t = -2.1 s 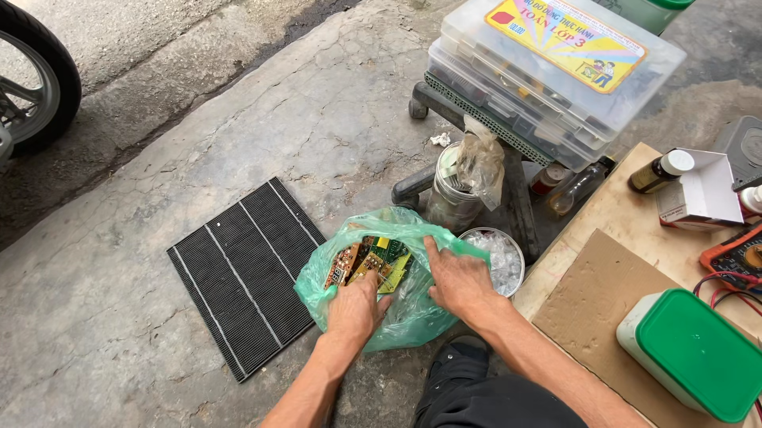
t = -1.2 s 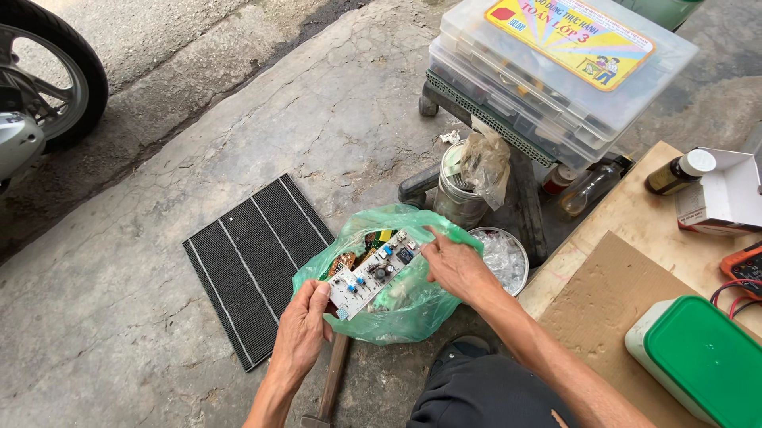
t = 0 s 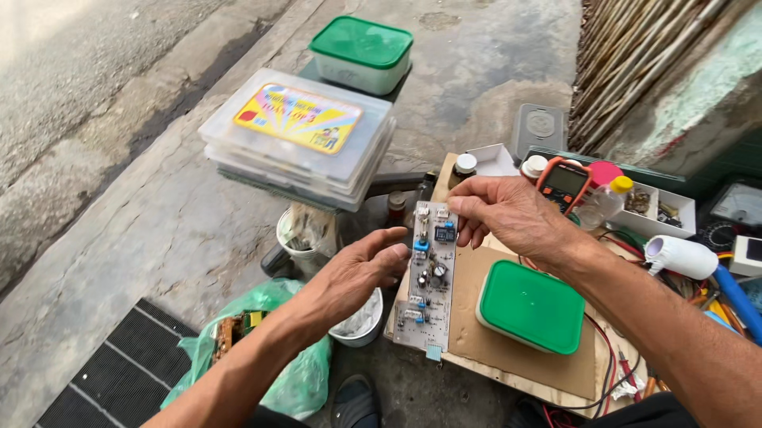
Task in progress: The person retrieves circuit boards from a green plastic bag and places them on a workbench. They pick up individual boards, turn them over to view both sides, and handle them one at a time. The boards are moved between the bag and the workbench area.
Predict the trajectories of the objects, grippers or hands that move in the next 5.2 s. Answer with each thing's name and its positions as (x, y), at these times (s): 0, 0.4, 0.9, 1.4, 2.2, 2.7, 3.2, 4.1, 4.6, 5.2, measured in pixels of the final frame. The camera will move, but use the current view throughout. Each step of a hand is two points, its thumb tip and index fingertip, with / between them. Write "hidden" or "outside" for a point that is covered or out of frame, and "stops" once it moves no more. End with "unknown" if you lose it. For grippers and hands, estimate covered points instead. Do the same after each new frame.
long white circuit board: (429, 278) (492, 294) (490, 275) (492, 284) (500, 290) (507, 284) (507, 284) (508, 285) (517, 305) (523, 303)
left hand: (407, 248)/(406, 232) (463, 254)/(472, 259) (452, 271)/(459, 266) (451, 279)/(454, 274) (460, 295)/(461, 287) (475, 301)/(464, 281) (466, 312)/(464, 271) (457, 311)/(461, 275) (448, 290)/(483, 306) (454, 296)/(479, 306)
right hand: (452, 204)/(443, 206) (480, 214)/(475, 224) (542, 280)/(524, 274) (542, 281)/(528, 275) (550, 283)/(534, 279) (569, 282)/(553, 273) (568, 283)/(562, 276) (565, 288)/(546, 229) (553, 291)/(552, 290) (569, 279)/(546, 276)

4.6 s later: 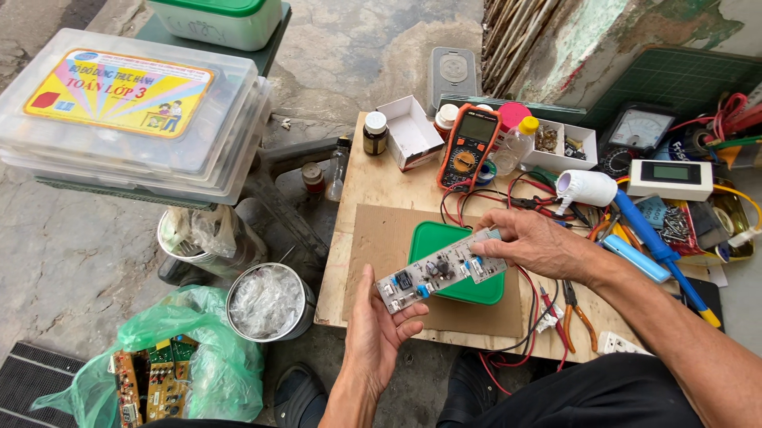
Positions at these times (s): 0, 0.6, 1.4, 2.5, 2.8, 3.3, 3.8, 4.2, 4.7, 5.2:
left hand: (368, 267)/(408, 275) (377, 271)/(406, 275) (370, 274)/(402, 274) (375, 276)/(405, 274) (375, 276)/(406, 275) stops
right hand: (472, 248)/(472, 247) (485, 234)/(466, 233) (497, 228)/(479, 233) (495, 230)/(488, 236) (495, 231)/(488, 236) (496, 232)/(491, 239) stops

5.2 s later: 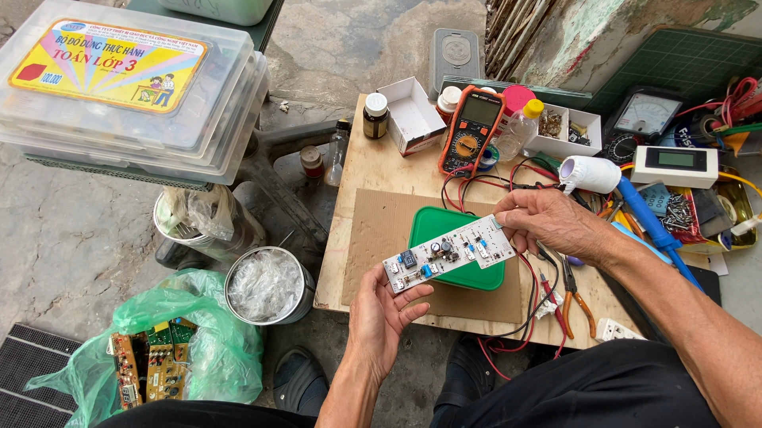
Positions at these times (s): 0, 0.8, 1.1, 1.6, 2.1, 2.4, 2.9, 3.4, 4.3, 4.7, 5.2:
left hand: (380, 265)/(408, 259) (424, 275)/(391, 249) (426, 275)/(382, 242) (421, 272)/(385, 243) (420, 271)/(386, 243) (419, 272)/(386, 243) (403, 274)/(404, 254) (401, 271)/(411, 263) (395, 278)/(409, 256) (399, 270)/(412, 255) (400, 279)/(410, 252)

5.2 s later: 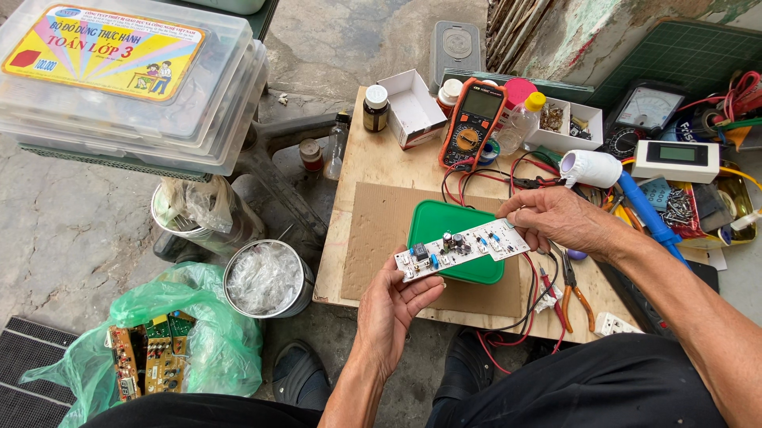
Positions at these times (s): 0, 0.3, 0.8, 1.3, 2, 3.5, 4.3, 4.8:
long white circuit board: (461, 250) (460, 250) (456, 250) (447, 245) (453, 235) (457, 252) stops
green plastic bag: (163, 340) (163, 340) (163, 340) (163, 340) (163, 340) (146, 367) (170, 362) (166, 365)
green circuit board with yellow transformer: (168, 326) (168, 326) (168, 326) (168, 326) (168, 326) (151, 324) (88, 367) hidden
left hand: (401, 272)/(411, 246) (394, 261)/(410, 247) (398, 276)/(401, 246) (397, 277)/(396, 245) (400, 249)/(394, 226) (167, 319)/(147, 323) (85, 369)/(92, 353) (162, 387)/(157, 353)
right hand: (511, 219)/(496, 225) (508, 217)/(494, 223) (511, 221)/(493, 223) (491, 245)/(477, 213) (499, 239)/(488, 213) (196, 327)/(174, 288) (228, 313)/(226, 308) (220, 356)/(228, 353)

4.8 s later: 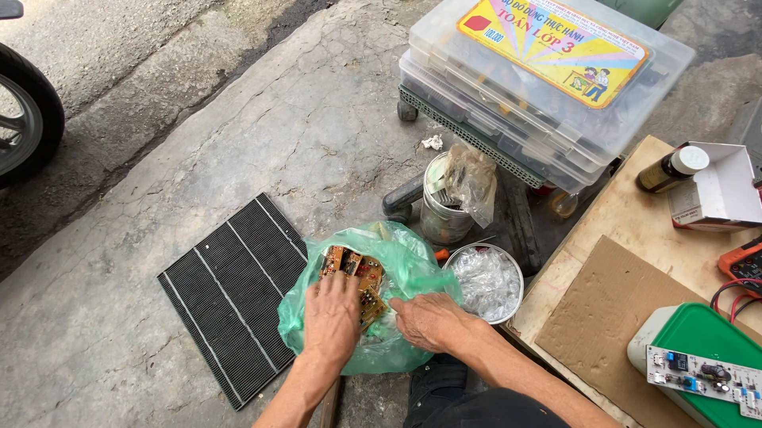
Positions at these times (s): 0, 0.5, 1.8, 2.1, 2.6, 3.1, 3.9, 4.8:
orange circuit board with green back: hidden hidden (370, 277) (374, 297) (402, 293) (439, 299) (454, 304) (464, 303)
left hand: (347, 310)/(353, 281) (338, 314)/(325, 298) (366, 308)/(357, 306) (381, 354)/(377, 356) (390, 347)/(370, 294) (394, 320)/(417, 319) (408, 324)/(435, 326) (412, 323)/(439, 321)
right hand: (403, 317)/(408, 317) (420, 315)/(419, 313) (405, 266)/(409, 249) (393, 285)/(394, 253) (441, 269)/(430, 283) (477, 269)/(459, 252) (494, 279)/(479, 260) (507, 282)/(495, 266)

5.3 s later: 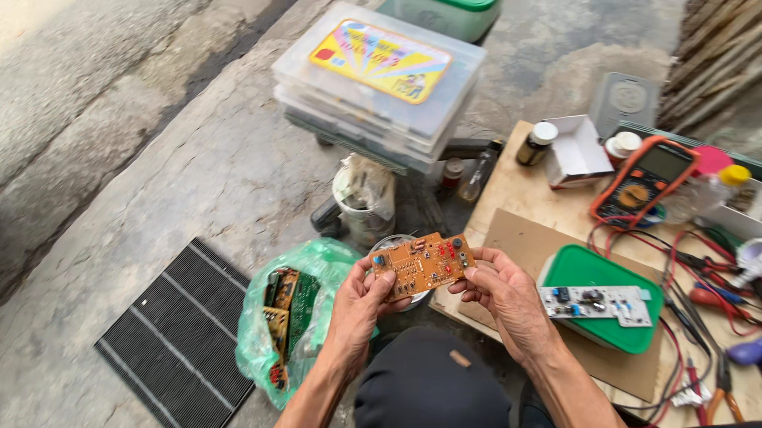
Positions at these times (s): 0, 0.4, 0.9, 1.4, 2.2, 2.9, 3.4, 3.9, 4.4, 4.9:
orange circuit board with green back: (423, 265) (546, 246) (651, 203) (646, 228) (641, 246) (627, 254) (632, 250) (646, 246) (659, 244) (659, 242)
left hand: (391, 273)/(386, 257) (507, 221)/(514, 194) (642, 208)/(632, 194) (630, 218)/(629, 205) (632, 236)/(620, 215) (625, 251)/(613, 233) (629, 250)/(614, 232) (638, 246)/(621, 235) (655, 265)/(644, 258) (654, 262)/(647, 258)
right hand: (468, 272)/(463, 255) (605, 245)/(572, 231) (688, 231)/(652, 217) (689, 224)/(653, 217) (681, 239)/(649, 238) (663, 248)/(636, 244) (654, 255)/(636, 237) (653, 248)/(646, 230) (664, 245)/(654, 227) (662, 247)/(657, 230)

